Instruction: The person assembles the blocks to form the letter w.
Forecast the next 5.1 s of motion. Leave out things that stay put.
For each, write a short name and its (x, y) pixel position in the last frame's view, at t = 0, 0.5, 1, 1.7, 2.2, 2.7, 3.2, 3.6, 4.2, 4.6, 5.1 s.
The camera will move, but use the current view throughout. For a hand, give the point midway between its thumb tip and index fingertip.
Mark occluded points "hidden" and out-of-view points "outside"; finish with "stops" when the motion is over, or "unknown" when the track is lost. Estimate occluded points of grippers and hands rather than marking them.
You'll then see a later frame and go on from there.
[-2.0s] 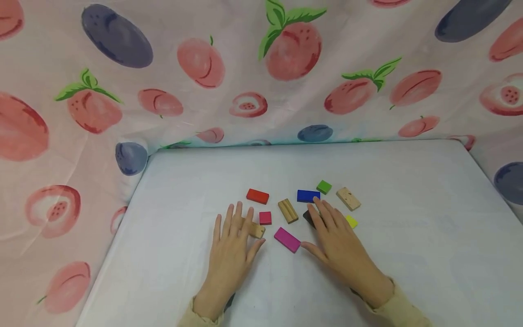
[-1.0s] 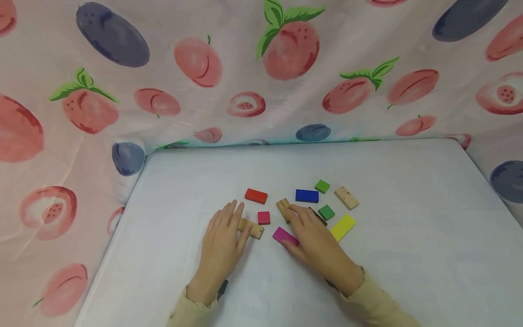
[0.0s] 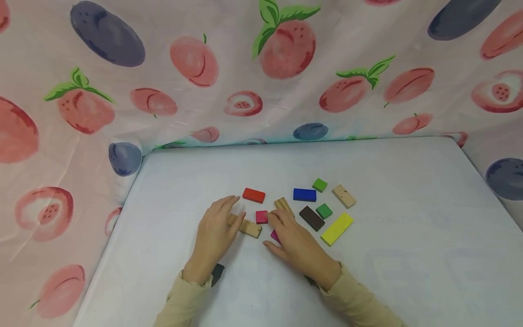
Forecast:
left hand: (243, 206) (244, 203) (245, 199) (248, 193) (249, 191) (253, 192) (252, 193) (250, 194) (248, 194) (245, 194) (242, 194)
right hand: (266, 232) (259, 231) (253, 232) (251, 233) (250, 232) (250, 232) (250, 232) (250, 232) (250, 231) stops

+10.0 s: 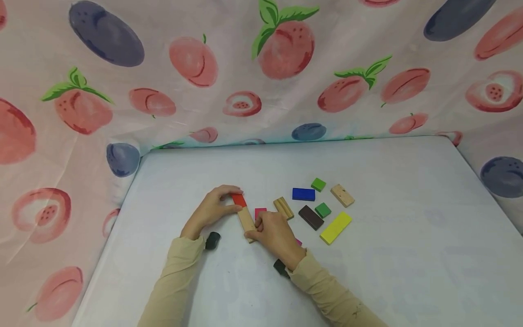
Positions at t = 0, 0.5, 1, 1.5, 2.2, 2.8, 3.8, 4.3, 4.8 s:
small pink square block: (261, 213) (261, 213) (261, 213) (261, 213) (261, 213) (261, 214) (261, 215) (262, 218) (264, 225)
left hand: (244, 201) (245, 200) (245, 200) (245, 200) (244, 208) (249, 218) stops
right hand: (252, 233) (251, 232) (252, 232) (255, 230) (260, 220) (260, 217) (262, 216) (263, 219) (266, 226)

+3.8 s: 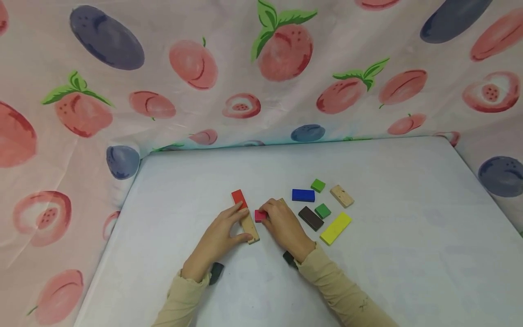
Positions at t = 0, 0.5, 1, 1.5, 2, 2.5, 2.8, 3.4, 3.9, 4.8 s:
small pink square block: (261, 216) (262, 220) (264, 226) (265, 233) (266, 238) stops
right hand: (262, 217) (263, 220) (266, 227) (266, 234) (267, 239) (265, 240) (265, 241) (265, 241) (266, 239) (279, 237)

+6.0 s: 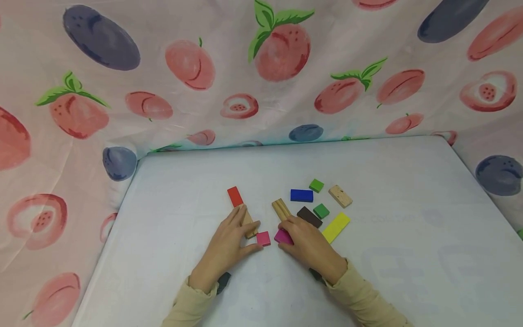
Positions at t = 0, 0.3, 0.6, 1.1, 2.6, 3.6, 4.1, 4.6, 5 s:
magenta rectangular block: (284, 237) (283, 236) (283, 237) (283, 235) (270, 222) stops
right hand: (280, 238) (279, 238) (279, 239) (277, 236) (268, 216) stops

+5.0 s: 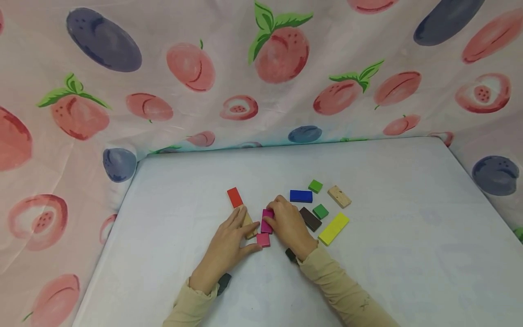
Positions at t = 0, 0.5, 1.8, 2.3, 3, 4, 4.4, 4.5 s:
left hand: (262, 236) (262, 236) (262, 236) (262, 238) (261, 232) (252, 227) stops
right hand: (266, 215) (266, 216) (267, 216) (267, 215) (267, 215) (279, 208) stops

